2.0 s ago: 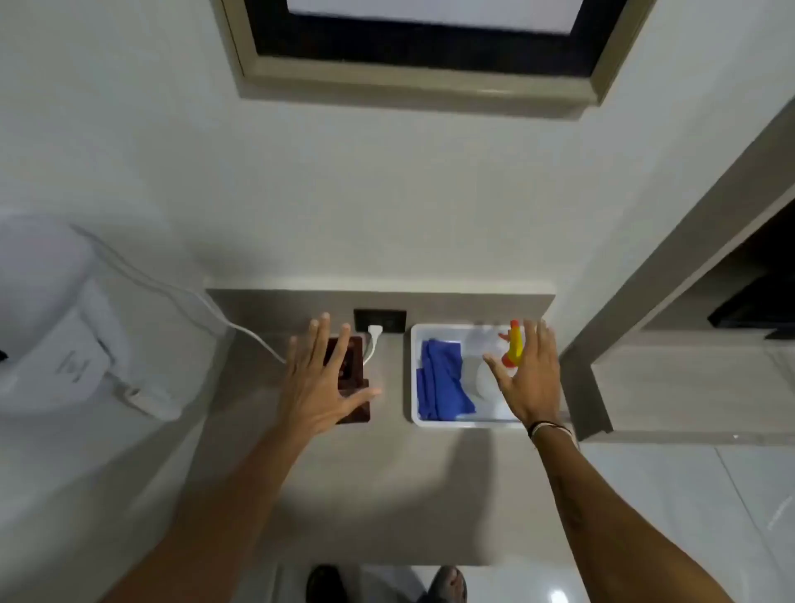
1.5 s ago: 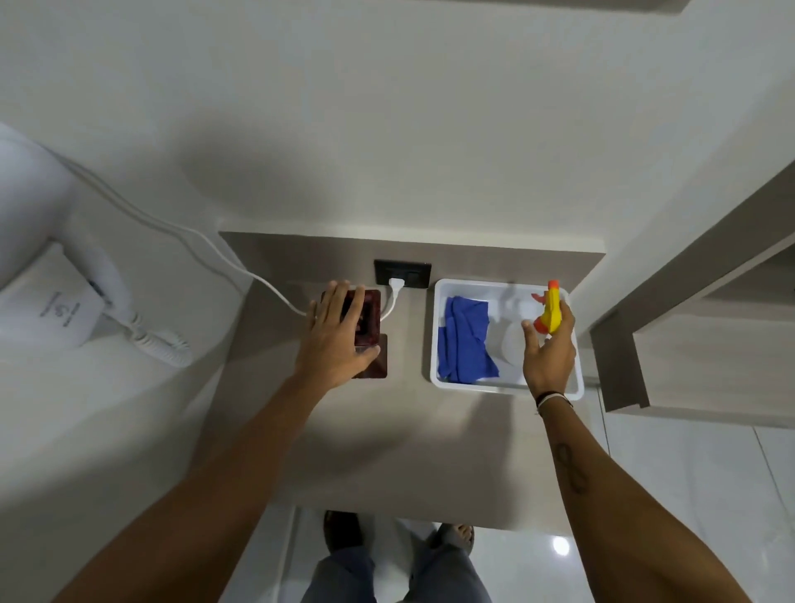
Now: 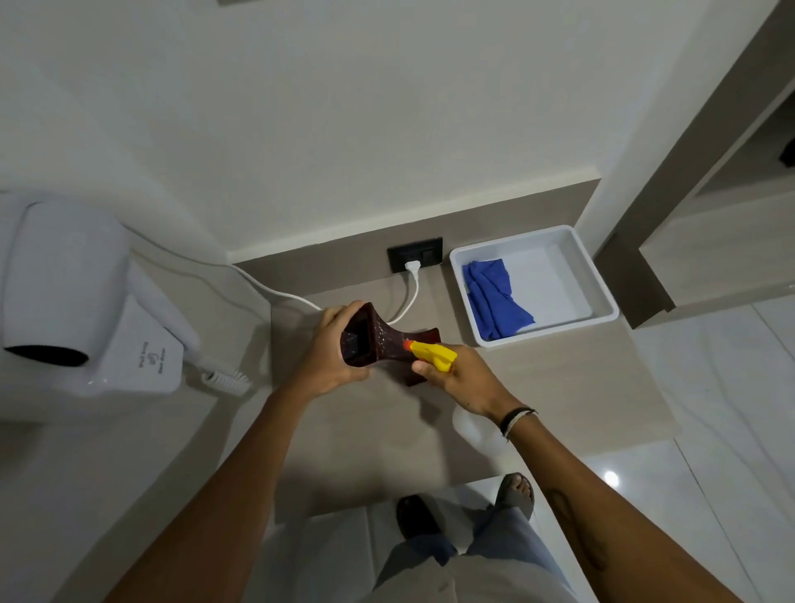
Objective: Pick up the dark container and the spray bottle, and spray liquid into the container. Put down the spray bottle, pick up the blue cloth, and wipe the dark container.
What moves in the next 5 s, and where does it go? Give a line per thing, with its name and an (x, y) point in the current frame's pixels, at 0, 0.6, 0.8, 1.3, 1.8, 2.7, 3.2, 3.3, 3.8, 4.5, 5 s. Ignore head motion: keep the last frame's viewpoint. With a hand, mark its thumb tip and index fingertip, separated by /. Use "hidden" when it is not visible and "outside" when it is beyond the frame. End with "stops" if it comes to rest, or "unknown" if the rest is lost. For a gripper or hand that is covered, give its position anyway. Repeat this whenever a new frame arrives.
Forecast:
dark red vase-shaped container: (390, 343) (393, 350) (393, 356) (394, 364) (395, 360) (393, 350) (396, 353) (397, 353) (410, 350) (426, 335) (424, 333)
spray bottle with yellow trigger head: (460, 395) (481, 401) (479, 411) (472, 406) (475, 414) (482, 401) (476, 398) (476, 399) (552, 350) (565, 268) (571, 270)
left hand: (368, 375)/(362, 305) (368, 381)/(357, 312) (376, 359)/(358, 338) (381, 366)/(366, 329) (375, 371)/(361, 347) (384, 372)/(359, 333) (379, 348)/(366, 346) (378, 348)/(363, 344) (402, 355)/(378, 329) (434, 359)/(409, 298) (436, 359)/(409, 299)
right hand: (415, 364)/(410, 343) (436, 369)/(431, 352) (428, 390)/(438, 390) (420, 383)/(429, 374) (421, 396)/(436, 394) (432, 386)/(445, 380) (415, 387)/(435, 383) (416, 386)/(437, 382) (523, 312)/(532, 306) (560, 257)/(569, 228) (499, 273)/(501, 247)

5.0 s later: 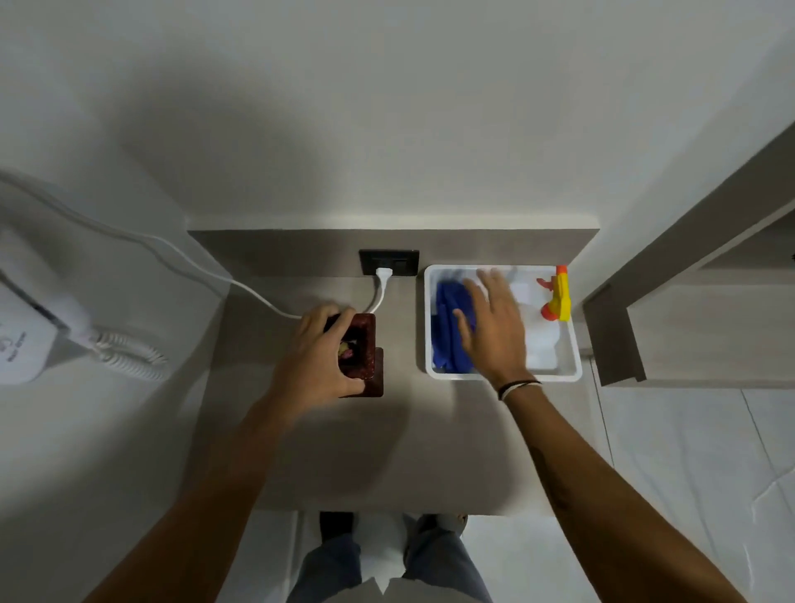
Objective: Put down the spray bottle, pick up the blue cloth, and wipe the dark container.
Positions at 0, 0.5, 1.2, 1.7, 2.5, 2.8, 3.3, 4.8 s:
dark red vase-shaped container: (360, 357) (354, 355) (347, 401) (341, 402) (334, 398) (340, 392) (337, 403) (323, 398)
blue cloth: (452, 327) (457, 319) (322, 403) (299, 403) (342, 384) (407, 419) (389, 410) (388, 428)
left hand: (365, 387)/(354, 316) (360, 386)/(348, 315) (309, 430)/(313, 367) (301, 436)/(301, 377) (304, 434)/(302, 374) (316, 395)/(304, 367) (292, 442)/(300, 380) (301, 381)/(295, 366)
right hand: (460, 308)/(471, 280) (451, 333)/(455, 290) (342, 438)/(340, 384) (301, 433)/(303, 384) (357, 421)/(352, 370) (422, 429)/(428, 384) (403, 422)/(417, 378) (396, 433)/(398, 403)

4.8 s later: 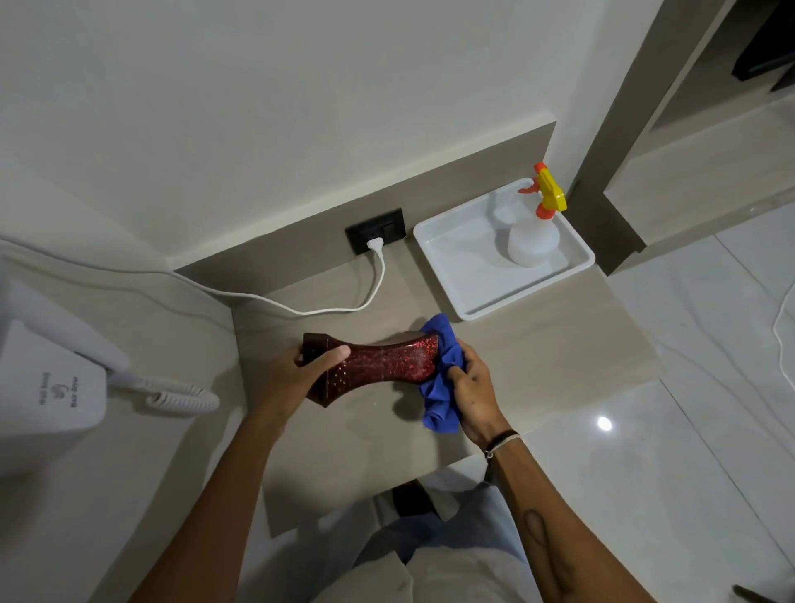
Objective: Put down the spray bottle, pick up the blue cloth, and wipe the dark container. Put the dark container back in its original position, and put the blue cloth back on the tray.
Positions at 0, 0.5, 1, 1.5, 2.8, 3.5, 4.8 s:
dark red vase-shaped container: (374, 364) (373, 366) (395, 369) (381, 377) (384, 386) (384, 389) (369, 366)
blue cloth: (442, 374) (420, 350) (348, 370) (378, 361) (421, 361) (416, 362) (471, 259)
left hand: (349, 352)/(333, 350) (352, 412)/(337, 357) (362, 411)/(344, 361) (354, 430)/(332, 375) (368, 438)/(344, 382) (366, 449)/(332, 376) (379, 400)/(334, 331)
right hand: (452, 374)/(442, 348) (430, 352)/(416, 325) (365, 418)/(354, 360) (396, 397)/(384, 352) (430, 399)/(417, 348) (440, 400)/(426, 347) (440, 296)/(435, 253)

